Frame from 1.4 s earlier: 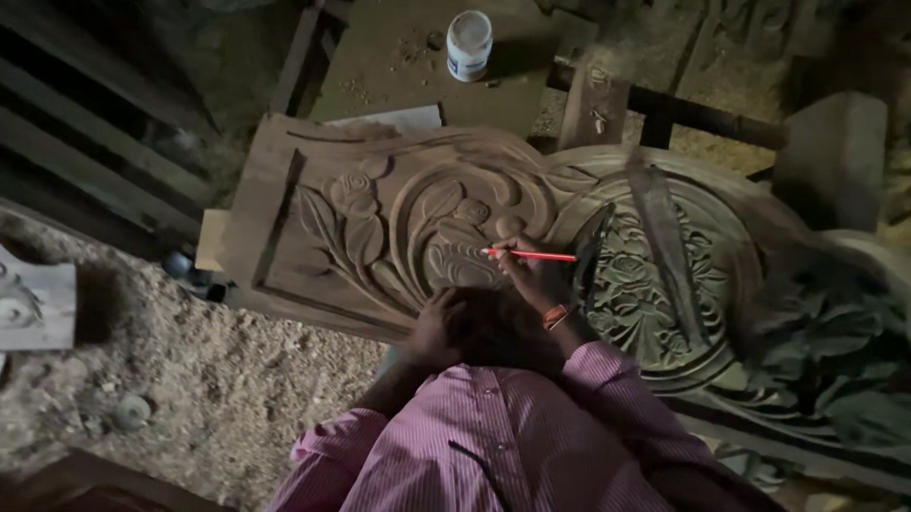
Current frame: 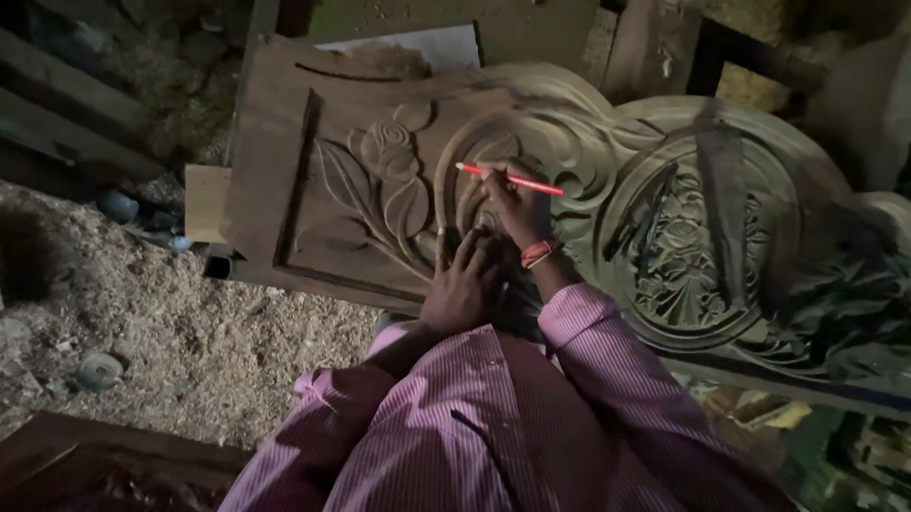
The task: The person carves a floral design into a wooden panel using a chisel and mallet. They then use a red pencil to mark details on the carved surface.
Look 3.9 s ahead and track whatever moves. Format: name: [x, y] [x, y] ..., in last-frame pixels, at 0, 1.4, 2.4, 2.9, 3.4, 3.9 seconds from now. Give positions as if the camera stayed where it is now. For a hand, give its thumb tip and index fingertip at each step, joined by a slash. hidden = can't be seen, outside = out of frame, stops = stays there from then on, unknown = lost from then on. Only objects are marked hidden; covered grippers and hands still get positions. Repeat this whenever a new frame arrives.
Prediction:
left hand: [503, 287]/[505, 251] [481, 253]/[482, 221] [503, 262]/[486, 220] stops
right hand: [488, 174]/[481, 169] [489, 171]/[485, 162] [496, 156]/[496, 146] [481, 171]/[478, 163] [488, 168]/[484, 162] [481, 174]/[479, 168]

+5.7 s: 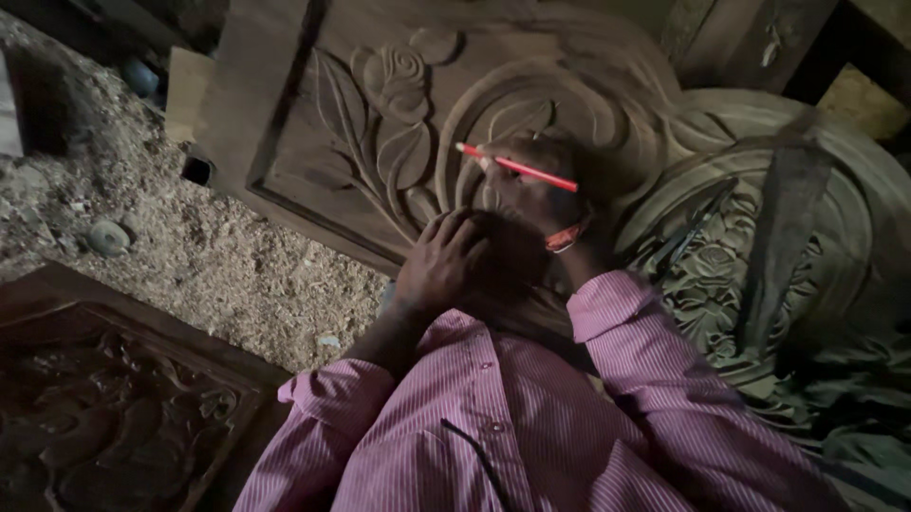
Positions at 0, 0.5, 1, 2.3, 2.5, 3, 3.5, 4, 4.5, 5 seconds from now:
red pencil: [517, 166] [520, 155] [523, 150] [551, 152] [557, 153] [513, 161] [533, 150] [670, 102] [657, 9] [651, 40]
left hand: [480, 263]/[487, 237] [471, 258]/[484, 239] [473, 265]/[483, 240] [464, 269]/[469, 240] [464, 264]/[472, 241] [473, 264]/[475, 243] [462, 265]/[471, 239] [492, 263]/[493, 237] [521, 257]/[527, 224] [522, 249]/[525, 223]
right hand: [485, 158]/[488, 154] [496, 143]/[496, 127] [501, 135]/[504, 120] [539, 124]/[544, 120] [547, 129]/[555, 117] [490, 141]/[493, 131] [516, 132]/[520, 123] [633, 94]/[634, 77] [611, 48]/[608, 42] [602, 73]/[604, 60]

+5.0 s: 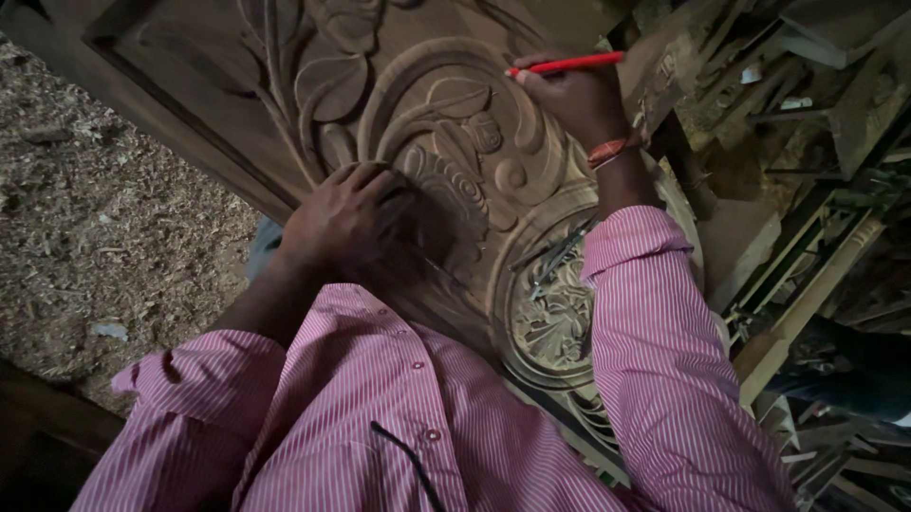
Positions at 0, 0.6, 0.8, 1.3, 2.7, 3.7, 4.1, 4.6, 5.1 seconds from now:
red pencil: [565, 64] [576, 72] [579, 74] [591, 86] [593, 122] [591, 129] [587, 136] stops
right hand: [519, 76]/[523, 65] [529, 82]/[533, 73] [533, 87]/[538, 80] [546, 98]/[550, 93] [550, 130]/[547, 127] stops

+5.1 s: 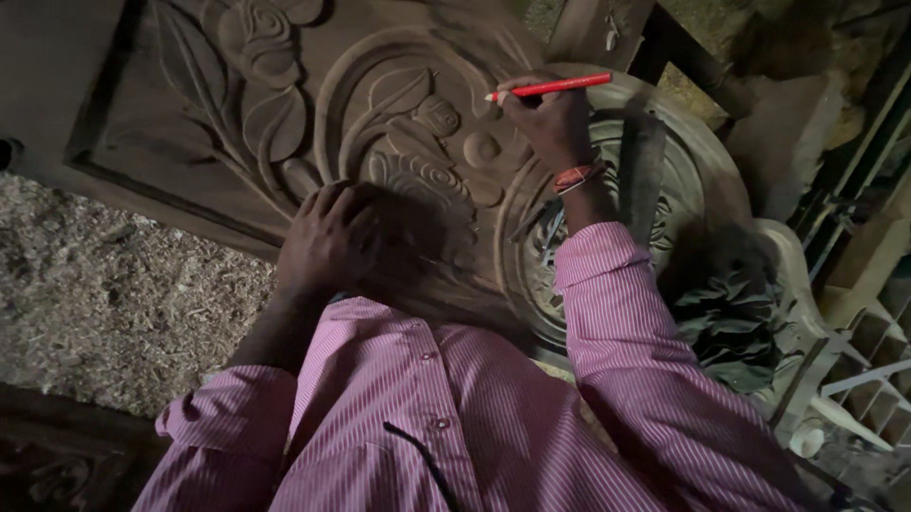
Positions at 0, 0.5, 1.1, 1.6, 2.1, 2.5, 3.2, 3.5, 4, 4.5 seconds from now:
red pencil: [549, 87] [546, 90] [527, 88] [509, 60] [497, 49] [517, 63] [520, 61] [530, 66] [528, 72] [537, 83]
right hand: [504, 95]/[508, 89] [500, 96]/[506, 88] [488, 88]/[489, 78] [470, 67]/[469, 59] [463, 71]/[462, 61] [481, 76]/[480, 70] [488, 76]/[485, 76] [494, 86]/[497, 83] [496, 82]/[493, 82] [503, 98]/[500, 102]

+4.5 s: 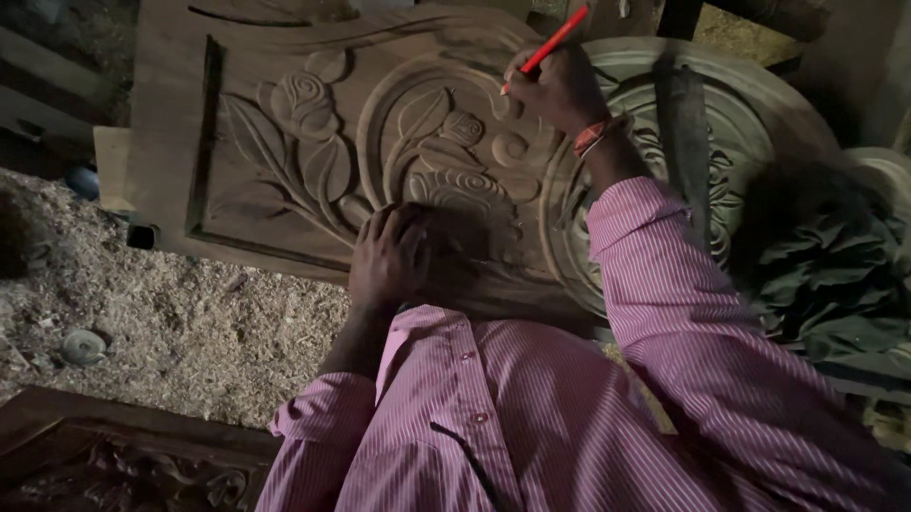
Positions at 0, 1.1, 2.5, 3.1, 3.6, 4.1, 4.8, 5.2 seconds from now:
red pencil: [545, 50] [548, 112] [518, 115] [531, 129] [544, 133] [589, 73] [599, 81] [584, 46]
left hand: [426, 239]/[422, 215] [409, 242]/[399, 219] [409, 239]/[408, 217] [410, 240]/[405, 220] [403, 243]/[404, 220] [424, 244]/[420, 209] [431, 240]/[426, 202] [429, 233]/[428, 202]
right hand: [513, 76]/[513, 81] [511, 102]/[514, 96] [487, 106]/[481, 102] [494, 117]/[492, 112] [509, 117]/[506, 114] [542, 70]/[539, 61] [562, 90]/[562, 93] [548, 55]/[543, 41]

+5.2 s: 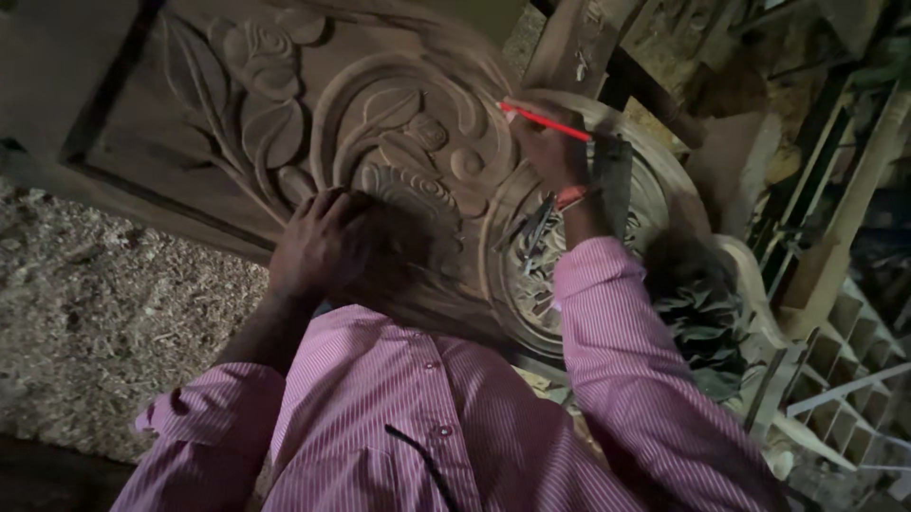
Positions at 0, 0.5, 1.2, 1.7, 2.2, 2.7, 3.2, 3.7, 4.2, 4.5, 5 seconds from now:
red pencil: [544, 121] [525, 97] [538, 101] [549, 108] [551, 127] [559, 137] [557, 145] [557, 152] [557, 165] [551, 179] [557, 183]
right hand: [514, 117]/[511, 104] [496, 96]/[488, 90] [503, 102]/[503, 97] [514, 116]/[517, 114] [520, 126]/[518, 118] [524, 136]/[522, 136] [521, 142]/[517, 145] [523, 149]/[518, 149] [525, 159]/[516, 164] [516, 169]/[507, 170] [521, 169]/[516, 167]

